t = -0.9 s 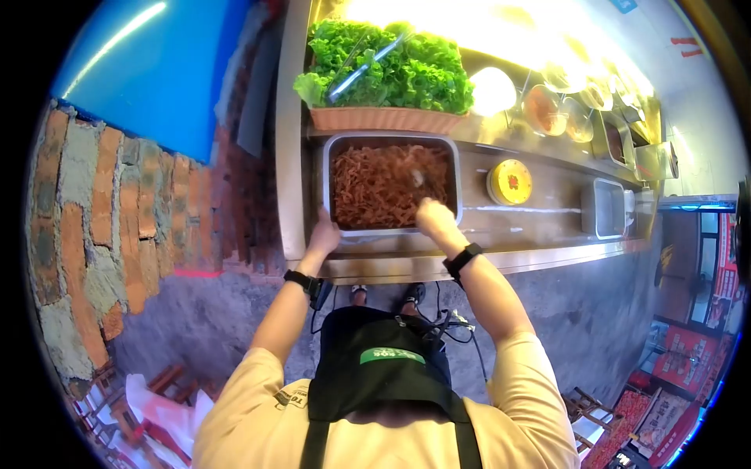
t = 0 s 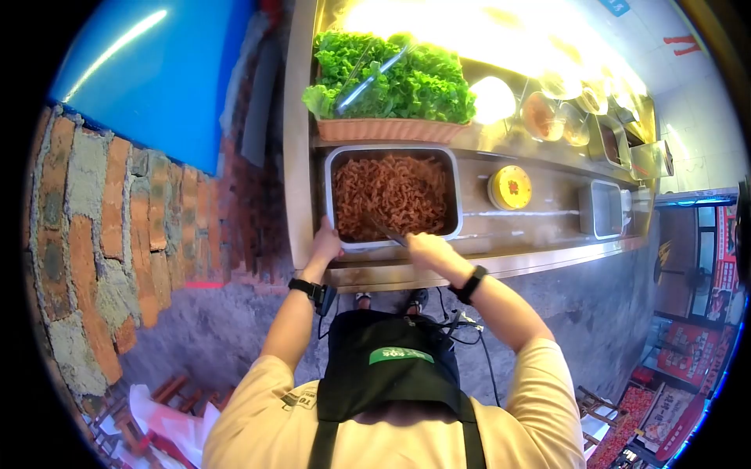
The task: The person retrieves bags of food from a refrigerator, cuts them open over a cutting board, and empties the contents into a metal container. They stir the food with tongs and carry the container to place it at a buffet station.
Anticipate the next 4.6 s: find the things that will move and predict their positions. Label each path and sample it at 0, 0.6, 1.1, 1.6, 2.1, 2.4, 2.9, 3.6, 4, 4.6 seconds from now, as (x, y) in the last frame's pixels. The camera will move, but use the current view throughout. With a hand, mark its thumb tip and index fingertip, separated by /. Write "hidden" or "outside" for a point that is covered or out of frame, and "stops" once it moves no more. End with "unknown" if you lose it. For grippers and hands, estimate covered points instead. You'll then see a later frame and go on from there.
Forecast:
metal container of shredded meat: (392, 196) (387, 200) (386, 204) (384, 204) (386, 209) (384, 206) (415, 204) (577, 300) hidden hidden
metal tongs: (393, 233) (439, 223) (389, 229) (368, 204) (437, 203) (409, 220) (446, 228) hidden hidden hidden
left hand: (335, 231)/(328, 219) (334, 235)/(328, 223) (333, 235)/(329, 226) (332, 235)/(326, 225) (335, 238)/(329, 226) (331, 240)/(322, 226) (333, 233)/(320, 219) (562, 328)/(558, 324) (610, 327)/(608, 324) (645, 329)/(644, 329)
right hand: (416, 246)/(417, 244) (440, 241)/(442, 241) (411, 244)/(414, 244) (388, 221)/(391, 221) (435, 222)/(438, 222) (432, 237)/(435, 234) (460, 254)/(472, 221) (572, 398)/(570, 397) (563, 404)/(560, 404) (616, 385)/(614, 385)

